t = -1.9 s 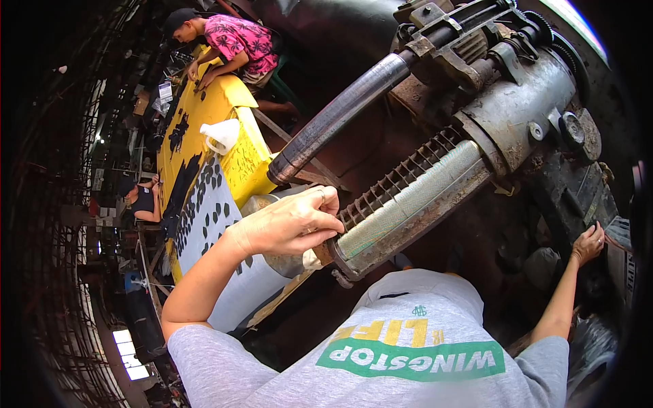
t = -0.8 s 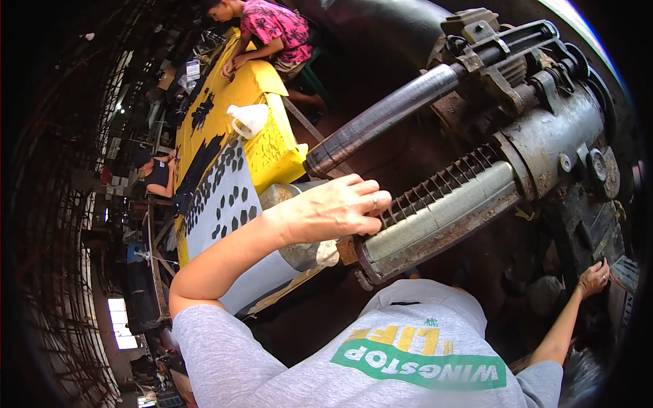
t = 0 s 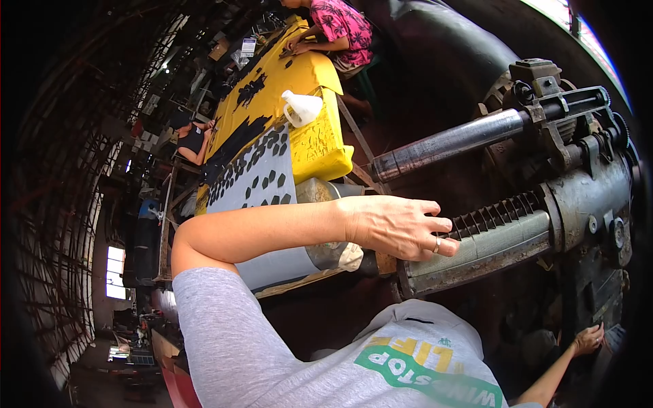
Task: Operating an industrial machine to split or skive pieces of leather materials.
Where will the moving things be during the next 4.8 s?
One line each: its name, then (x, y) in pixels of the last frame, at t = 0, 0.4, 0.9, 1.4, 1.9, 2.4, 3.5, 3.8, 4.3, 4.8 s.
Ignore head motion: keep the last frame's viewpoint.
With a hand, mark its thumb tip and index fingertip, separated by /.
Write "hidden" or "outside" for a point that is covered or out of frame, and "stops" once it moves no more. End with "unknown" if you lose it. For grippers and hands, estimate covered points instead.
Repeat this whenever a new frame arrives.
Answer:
left hand: (418, 252)/(411, 244) (413, 256)/(410, 246) (409, 257)/(409, 248) (413, 245)/(411, 239) (408, 249)/(408, 244) (411, 248)/(409, 240) (412, 230)/(405, 222) (406, 233)/(415, 227) (409, 235)/(406, 231) (409, 246)/(411, 242)

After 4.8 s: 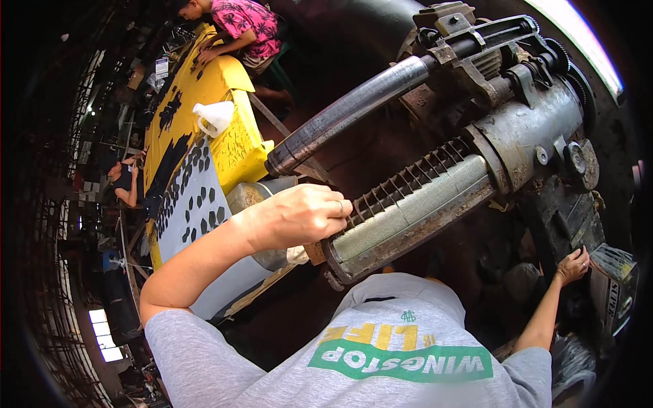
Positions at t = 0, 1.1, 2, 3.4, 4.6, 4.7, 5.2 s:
left hand: (332, 230)/(334, 225) (325, 228)/(333, 220) (317, 194)/(315, 178) (320, 209)/(320, 203) (434, 243)/(433, 235) (436, 243)/(436, 232) (428, 235)/(429, 230)

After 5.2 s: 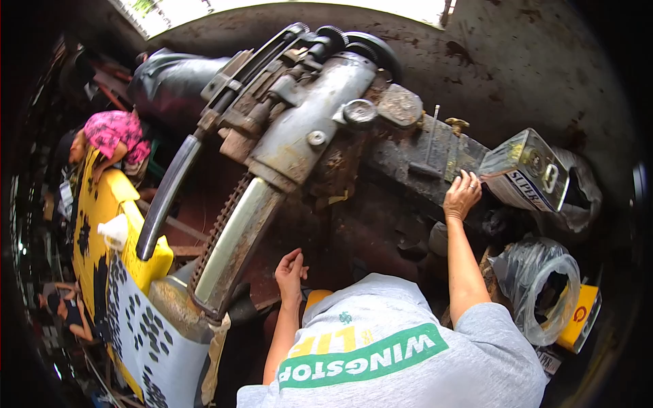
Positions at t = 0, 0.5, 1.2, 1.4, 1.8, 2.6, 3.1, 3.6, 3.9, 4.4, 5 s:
left hand: (301, 255)/(302, 251) (295, 256)/(294, 250) (297, 255)/(290, 247) (292, 244)/(291, 240) (286, 243)/(279, 237) (264, 269)/(274, 255) (254, 273)/(270, 249) (195, 312)/(200, 306) (187, 292)/(185, 283) (206, 297)/(194, 279) (181, 313)/(191, 269)
right hand: (460, 177)/(465, 171) (463, 176)/(468, 170) (462, 169)/(465, 165) (466, 170)/(468, 169) (463, 167)/(466, 166) (466, 172)/(471, 167) (465, 172)/(470, 167) (466, 170)/(475, 164) (468, 173)/(476, 167) (474, 176)/(479, 169) (474, 175)/(479, 169)

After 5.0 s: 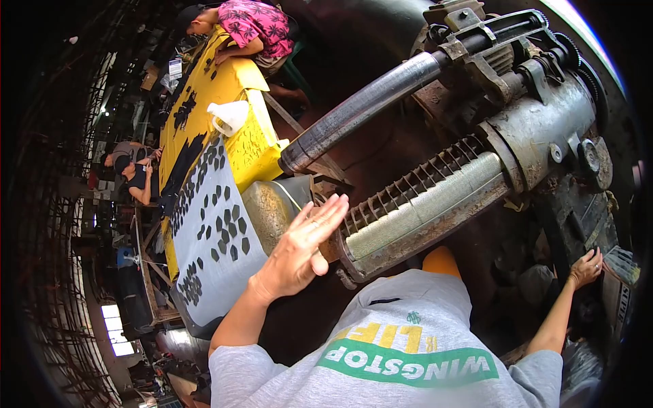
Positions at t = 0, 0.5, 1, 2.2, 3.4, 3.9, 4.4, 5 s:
left hand: (329, 272)/(346, 206) (344, 246)/(353, 200) (365, 296)/(342, 212) (338, 219)/(354, 210) (334, 220)/(351, 213) (329, 223)/(352, 216) (337, 219)/(353, 220) (342, 225)/(354, 229)

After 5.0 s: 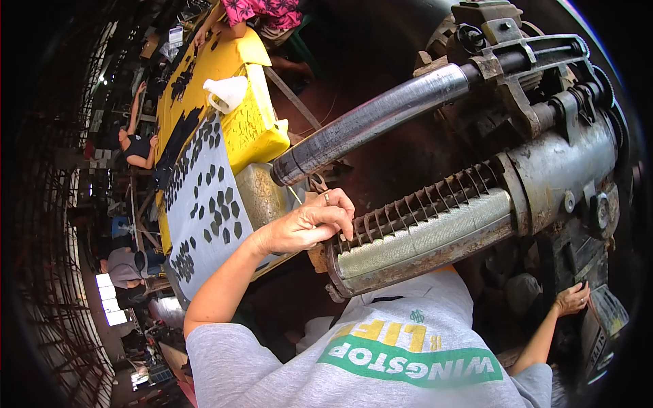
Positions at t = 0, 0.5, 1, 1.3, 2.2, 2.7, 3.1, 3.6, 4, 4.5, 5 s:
left hand: (336, 234)/(348, 241) (340, 235)/(352, 243) (329, 226)/(356, 245) (326, 233)/(357, 245) (300, 223)/(348, 230) (328, 226)/(319, 221) (313, 221)/(316, 221) (314, 229)/(305, 229) (321, 221)/(318, 213) (327, 212)/(320, 206) (328, 213)/(327, 206)
right hand: (582, 283)/(588, 282) (583, 282)/(589, 282) (586, 283)/(591, 283) (588, 283)/(594, 284) (595, 284)/(599, 285) (591, 282)/(595, 284) (590, 285)/(595, 284) (581, 292)/(590, 289) (558, 305)/(573, 298) (540, 316)/(557, 307) (581, 290)/(593, 282)

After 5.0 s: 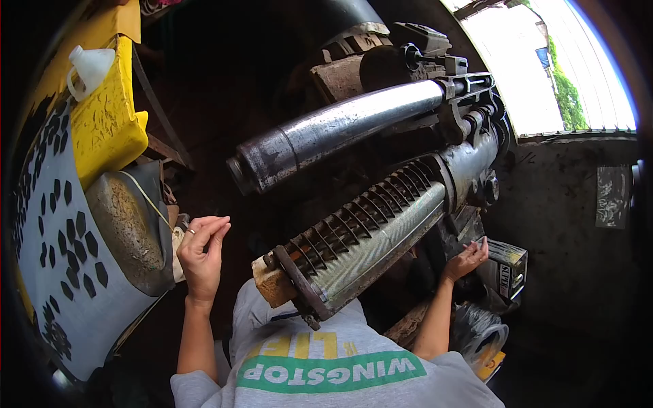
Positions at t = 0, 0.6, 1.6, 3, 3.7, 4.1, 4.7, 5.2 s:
left hand: (228, 229)/(228, 221) (209, 245)/(206, 237) (236, 265)/(233, 260) (226, 277)/(219, 276) (148, 219)/(145, 203) (142, 206)/(129, 192) (144, 205)/(131, 200) (142, 210)/(136, 208)
right hand: (476, 243)/(484, 236) (459, 33)/(454, 18) (420, 15)/(416, 16) (423, 14)/(416, 9) (517, 136)/(515, 109) (483, 231)/(489, 212) (418, 258)/(410, 259) (361, 266)/(360, 264)

